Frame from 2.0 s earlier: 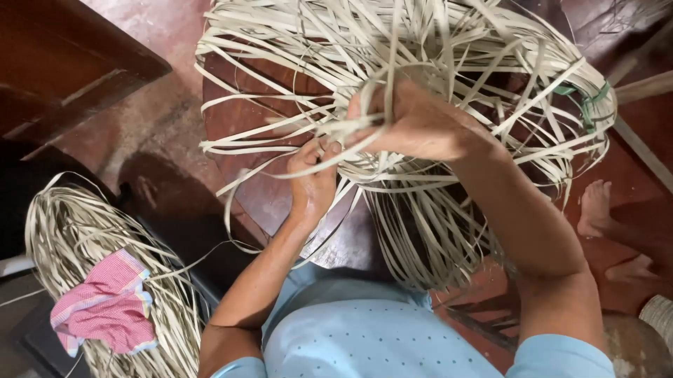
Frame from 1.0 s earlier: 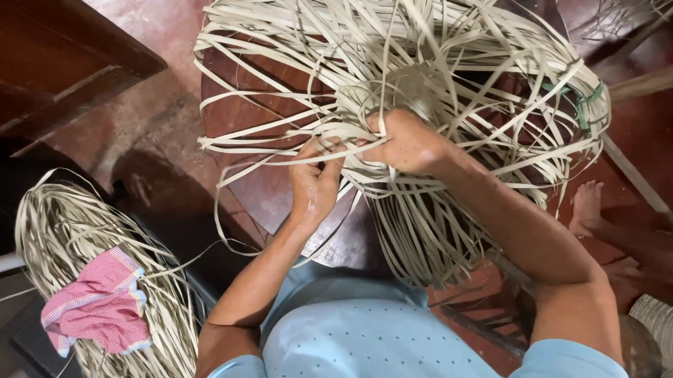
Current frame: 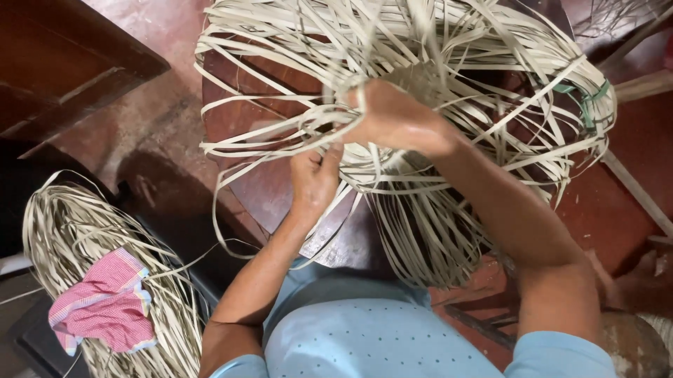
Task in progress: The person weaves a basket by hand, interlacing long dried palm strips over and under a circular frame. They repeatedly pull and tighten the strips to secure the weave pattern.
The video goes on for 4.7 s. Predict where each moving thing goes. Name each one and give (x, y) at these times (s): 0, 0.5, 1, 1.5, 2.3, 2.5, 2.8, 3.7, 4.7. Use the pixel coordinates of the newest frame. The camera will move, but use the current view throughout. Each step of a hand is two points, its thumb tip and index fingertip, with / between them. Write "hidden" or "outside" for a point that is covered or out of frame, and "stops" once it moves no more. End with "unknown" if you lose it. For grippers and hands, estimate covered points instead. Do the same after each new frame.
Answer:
partly woven palm-strip basket: (391, 109) (393, 112) (391, 111) (389, 112) (387, 112) (389, 117) (390, 119) (395, 124) (389, 128)
left hand: (337, 148)/(337, 171) (349, 137)/(353, 141) (351, 139)/(352, 141) (348, 142)/(348, 136) (343, 134)/(346, 142) (340, 128)/(330, 147) (336, 134)/(334, 143) (341, 131)/(338, 118) (318, 158)/(284, 133)
right hand: (346, 142)/(351, 113) (349, 142)/(353, 127) (364, 164)/(378, 160) (363, 148)/(366, 139) (370, 122)/(387, 120) (420, 156)/(486, 170) (360, 171)/(359, 169) (360, 202)/(361, 179) (393, 180)/(388, 166)

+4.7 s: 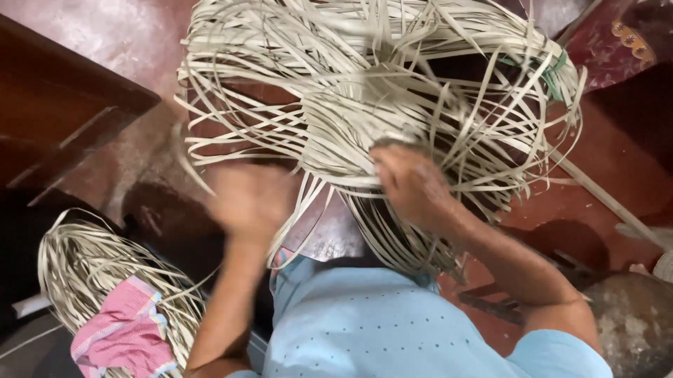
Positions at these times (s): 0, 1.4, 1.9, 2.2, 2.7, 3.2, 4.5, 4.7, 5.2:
left hand: (300, 160)/(265, 141) (309, 175)/(342, 101) (311, 173)/(390, 119) (305, 152)/(387, 59) (305, 160)/(397, 119) (303, 169)/(401, 139) (299, 165)/(300, 159) (305, 152)/(302, 150) (316, 144)/(310, 149)
right hand: (374, 171)/(368, 159) (370, 202)/(348, 190) (367, 201)/(351, 193) (368, 201)/(353, 195) (361, 205)/(352, 195) (362, 204)/(349, 189) (348, 180)/(353, 163) (348, 171)/(352, 169) (325, 136)/(309, 140)

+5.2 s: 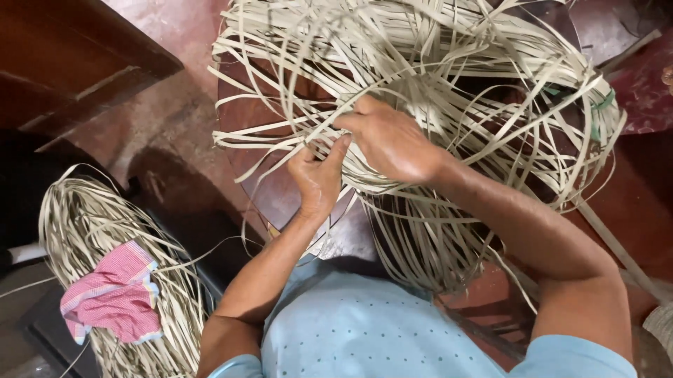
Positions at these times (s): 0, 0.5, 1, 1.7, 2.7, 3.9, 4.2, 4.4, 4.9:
partly woven palm-strip basket: (397, 124) (393, 123) (390, 124) (388, 125) stops
left hand: (345, 143)/(338, 147) (322, 132)/(323, 129) (334, 155)/(330, 134) (326, 169)/(324, 156) (320, 163)/(316, 167) (334, 179)/(338, 180) (333, 181)/(336, 181) (331, 175)/(332, 188) (332, 167)/(332, 178)
right hand: (359, 138)/(342, 139) (354, 147)/(350, 137) (349, 142)/(345, 137) (364, 135)/(354, 133) (352, 187)/(352, 178) (348, 181)/(348, 180) (337, 165)/(330, 180) (334, 159)/(321, 169) (328, 169)/(322, 167)

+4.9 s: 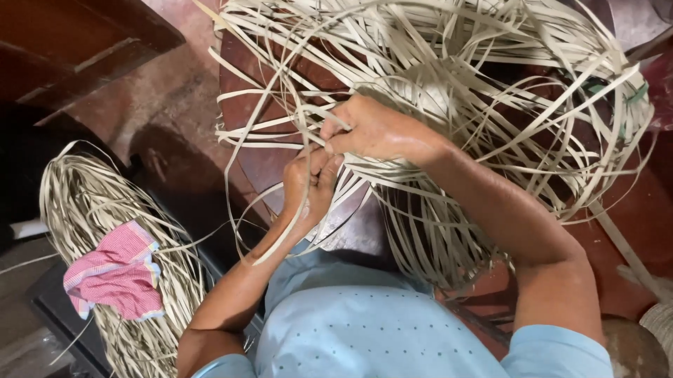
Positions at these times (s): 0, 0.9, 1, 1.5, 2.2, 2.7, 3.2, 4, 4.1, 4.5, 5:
left hand: (339, 155)/(338, 166) (344, 151)/(344, 161) (345, 149)/(346, 158) (338, 147)/(335, 159) (344, 149)/(335, 160) (348, 140)/(346, 150) (359, 139)/(360, 139) (343, 141)/(330, 162) (342, 147)/(342, 154) (349, 136)/(350, 140) (350, 138)/(353, 136)
right hand: (334, 158)/(328, 155) (374, 154)/(384, 167) (364, 163)/(380, 171) (355, 141)/(348, 147) (339, 140)/(339, 139) (355, 152)/(357, 153) (371, 166)/(389, 175) (346, 131)/(356, 135) (342, 131)/(349, 135) (355, 162)/(343, 152) (371, 155)/(385, 159)

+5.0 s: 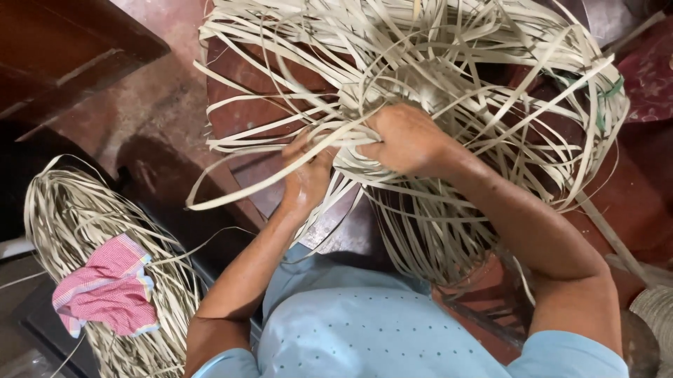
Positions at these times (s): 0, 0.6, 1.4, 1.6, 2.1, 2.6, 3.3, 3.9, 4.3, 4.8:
left hand: (339, 141)/(342, 139) (344, 138)/(345, 131) (345, 136)/(350, 130) (348, 135)/(352, 137) (346, 129)/(348, 125) (349, 135)/(352, 137) (358, 131)/(362, 138) (352, 131)/(355, 125) (264, 52)/(278, 61) (213, 47)/(192, 70)
right hand: (360, 156)/(375, 160) (329, 118)/(343, 103) (356, 158)/(367, 151) (364, 156)/(383, 156) (357, 137)/(365, 143) (353, 125)/(360, 144) (435, 183)/(494, 184) (388, 167)/(403, 165) (393, 163)/(397, 171) (372, 178)/(385, 141)

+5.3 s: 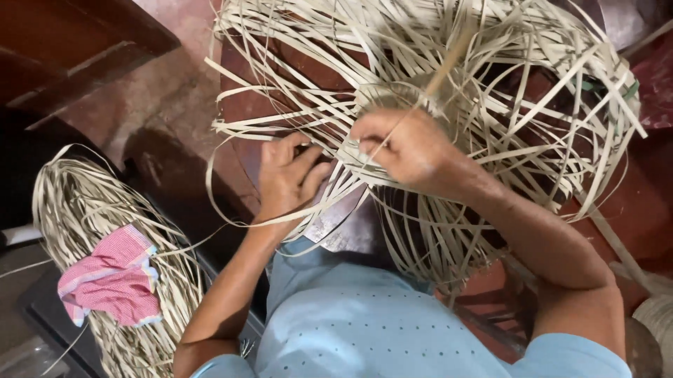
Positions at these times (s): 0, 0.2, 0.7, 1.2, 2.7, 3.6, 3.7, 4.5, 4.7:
partly woven palm-strip basket: (400, 120) (401, 121) (400, 123) (400, 122) (400, 130) (414, 123) (415, 125) (431, 119) (419, 108)
left hand: (331, 163)/(324, 148) (337, 165)/(332, 162) (331, 191)/(316, 192) (316, 184)/(313, 182) (284, 68)/(270, 68) (355, 220)/(368, 204) (348, 208)/(367, 198) unknown
right hand: (367, 151)/(355, 147) (361, 170)/(350, 156) (347, 167)/(336, 164) (348, 152)/(348, 139) (393, 176)/(395, 173) (395, 190)/(395, 171) (395, 190)/(397, 175) (387, 177)/(391, 183) (379, 169)/(383, 176)

